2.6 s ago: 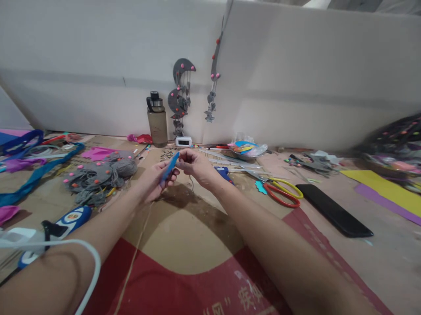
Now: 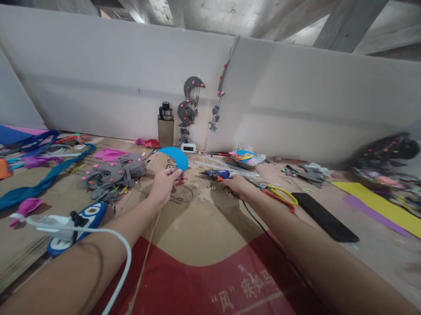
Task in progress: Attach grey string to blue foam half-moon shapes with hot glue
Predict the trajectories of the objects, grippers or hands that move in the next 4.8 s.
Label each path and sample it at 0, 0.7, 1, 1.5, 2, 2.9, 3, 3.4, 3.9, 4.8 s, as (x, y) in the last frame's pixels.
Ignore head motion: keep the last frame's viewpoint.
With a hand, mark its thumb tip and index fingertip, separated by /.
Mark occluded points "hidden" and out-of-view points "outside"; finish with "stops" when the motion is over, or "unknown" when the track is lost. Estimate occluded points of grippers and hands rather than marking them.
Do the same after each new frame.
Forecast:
blue foam half-moon: (175, 156) (174, 156) (176, 157) (177, 156) (174, 156) (170, 155) (171, 153) (179, 151) (172, 148) (178, 152)
blue hot glue gun: (219, 175) (205, 169) (203, 172) (201, 174) (202, 174) (215, 167) (217, 171) (222, 178) stops
grey string: (180, 192) (181, 195) (182, 195) (183, 195) (183, 194) (181, 193) (182, 193) (183, 178) (180, 175) (186, 174)
right hand: (221, 183)/(222, 184) (203, 182)/(203, 174) (202, 184)/(201, 178) (202, 184)/(201, 177) (202, 185)/(200, 176) (211, 177)/(212, 175) (215, 177)/(219, 179) (191, 175)/(194, 164) (187, 165)/(187, 170) (191, 166)/(189, 167)

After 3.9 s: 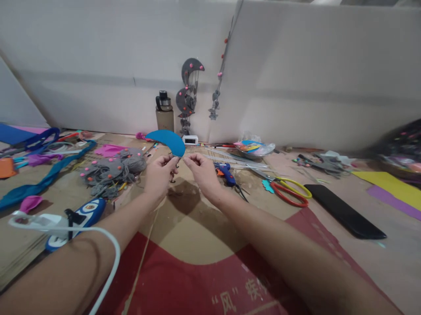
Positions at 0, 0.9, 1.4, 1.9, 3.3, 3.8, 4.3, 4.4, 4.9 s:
blue foam half-moon: (168, 139) (175, 143) (187, 148) (196, 156) (183, 150) (184, 151) (182, 154) (183, 154) (187, 155)
blue hot glue gun: (224, 171) (224, 171) (224, 171) (224, 171) (224, 171) (229, 153) (204, 160) (203, 161) (203, 163)
grey string: (178, 168) (185, 167) (186, 170) (182, 166) (174, 179) (177, 186) (178, 183) (178, 184) (179, 180)
left hand: (179, 158)/(178, 160) (186, 160)/(183, 164) (189, 164)/(186, 164) (184, 165)/(185, 166) (175, 160)/(174, 164) (176, 160)/(176, 165) (181, 164)/(179, 169) (182, 165)/(180, 170) (185, 166)/(182, 172)
right hand: (186, 158)/(186, 163) (190, 158)/(189, 159) (190, 162)/(188, 163) (188, 164)/(183, 164) (211, 163)/(215, 164) (224, 165)/(225, 158) (203, 173)/(202, 164) stops

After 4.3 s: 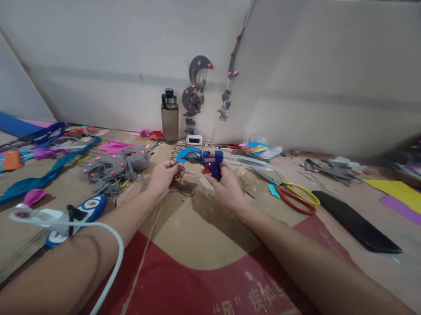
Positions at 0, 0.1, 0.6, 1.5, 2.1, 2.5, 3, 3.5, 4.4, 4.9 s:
blue foam half-moon: (187, 153) (187, 153) (191, 155) (189, 153) (185, 148) (186, 144) (190, 147) (193, 147) (196, 145) (194, 154)
blue hot glue gun: (210, 160) (208, 162) (208, 164) (207, 164) (215, 161) (229, 167) (233, 170) stops
grey string: (181, 183) (181, 183) (182, 180) (180, 182) (178, 180) (179, 180) (179, 180) (179, 176) (184, 170) (194, 175)
left hand: (185, 164)/(182, 169) (186, 164)/(183, 169) (189, 165)/(185, 171) (185, 163)/(183, 168) (180, 158)/(179, 162) (179, 156)/(178, 160) (179, 155)/(180, 157) (183, 158)/(183, 160) (181, 156)/(183, 159) (186, 161)/(186, 165)
right hand: (207, 174)/(207, 164) (208, 175)/(206, 162) (209, 177)/(208, 164) (210, 177)/(209, 164) (214, 174)/(215, 164) (231, 171)/(236, 171) (178, 158)/(183, 156) (186, 156)/(186, 158) (186, 154)/(187, 158) (187, 160)/(184, 157)

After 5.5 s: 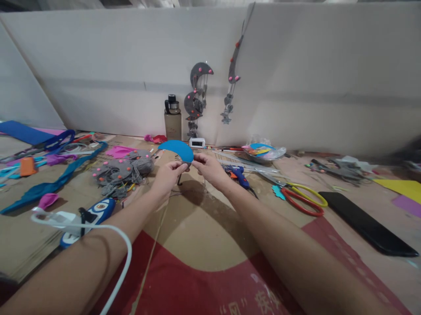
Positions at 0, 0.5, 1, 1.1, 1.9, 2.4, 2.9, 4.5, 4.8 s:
blue foam half-moon: (178, 148) (178, 150) (176, 150) (176, 150) (171, 149) (167, 149) (170, 145) (179, 153) (182, 153)
blue hot glue gun: (236, 173) (236, 173) (236, 173) (236, 173) (236, 173) (236, 173) (236, 173) (214, 166) (212, 169)
grey string: (180, 179) (180, 182) (181, 180) (181, 180) (178, 180) (181, 173) (182, 177) (187, 193) (189, 193)
left hand: (190, 164)/(190, 168) (189, 165)/(189, 169) (186, 163)/(185, 166) (187, 164)/(185, 165) (184, 159)/(178, 164) (181, 157)/(178, 159) (181, 157)/(182, 156) (190, 169)/(186, 170) (193, 170)/(188, 171)
right hand: (192, 162)/(188, 162) (193, 164)/(192, 166) (190, 165)/(190, 168) (190, 164)/(191, 168) (187, 166)/(187, 165) (188, 167)/(186, 172) (188, 175)/(182, 177) (213, 181)/(211, 175) (212, 182)/(210, 178)

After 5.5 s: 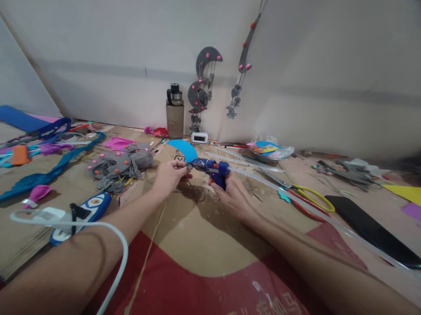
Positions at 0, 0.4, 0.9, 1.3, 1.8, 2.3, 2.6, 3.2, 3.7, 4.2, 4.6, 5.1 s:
blue foam half-moon: (184, 148) (182, 147) (184, 148) (180, 145) (174, 140) (179, 140) (175, 133) (174, 134) (177, 133) (185, 145) (199, 146) (202, 145)
blue hot glue gun: (215, 169) (215, 169) (215, 169) (216, 169) (227, 161) (235, 175) stops
grey string: (191, 191) (190, 187) (190, 188) (186, 187) (188, 190) (183, 186) (187, 188) (181, 174) (182, 174) (186, 174) (182, 182) (182, 174)
left hand: (195, 167)/(189, 169) (194, 166)/(188, 167) (196, 167)/(189, 168) (191, 164)/(186, 165) (188, 158)/(185, 160) (187, 156)/(184, 157) (184, 153)/(183, 153) (188, 154)/(186, 158) (191, 154)/(188, 154) (191, 163)/(187, 159) (189, 157)/(186, 159) (191, 157)/(189, 157)
right hand: (213, 181)/(213, 177) (213, 181)/(213, 180) (212, 181)/(212, 178) (213, 180)/(213, 177) (225, 174)/(222, 171) (204, 167)/(207, 159) (178, 160)/(187, 148) (196, 150)/(196, 154) (196, 151)/(196, 155) (193, 156)/(192, 160) (193, 155)/(195, 156) (195, 156)/(194, 158)

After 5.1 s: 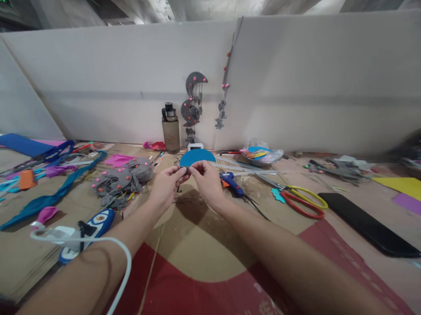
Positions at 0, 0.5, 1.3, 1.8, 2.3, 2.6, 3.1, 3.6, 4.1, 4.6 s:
blue foam half-moon: (197, 157) (183, 154) (188, 162) (186, 166) (190, 166) (190, 167) (189, 165) (185, 157) (190, 156) (192, 155)
blue hot glue gun: (230, 180) (230, 180) (231, 158) (208, 170) (207, 173) (207, 173) (208, 174) (215, 170) (211, 176) (211, 176)
grey string: (181, 185) (173, 183) (181, 197) (184, 193) (184, 191) (184, 191) (183, 192) (182, 199) (182, 187) (181, 181)
left hand: (188, 169)/(186, 168) (175, 163)/(173, 165) (178, 169)/(179, 171) (183, 173)/(184, 175) (188, 174)/(186, 177) (187, 174)/(186, 177) (184, 171)/(183, 174) (176, 166)/(176, 169) (179, 164)/(179, 165) (181, 165)/(181, 164)
right hand: (192, 167)/(191, 169) (191, 172)/(192, 177) (224, 171)/(226, 160) (207, 184)/(206, 176) (207, 187)/(204, 179) (206, 187)/(205, 179) (208, 188)/(206, 180) (212, 184)/(213, 177) (207, 176)/(210, 175) (186, 165)/(186, 167)

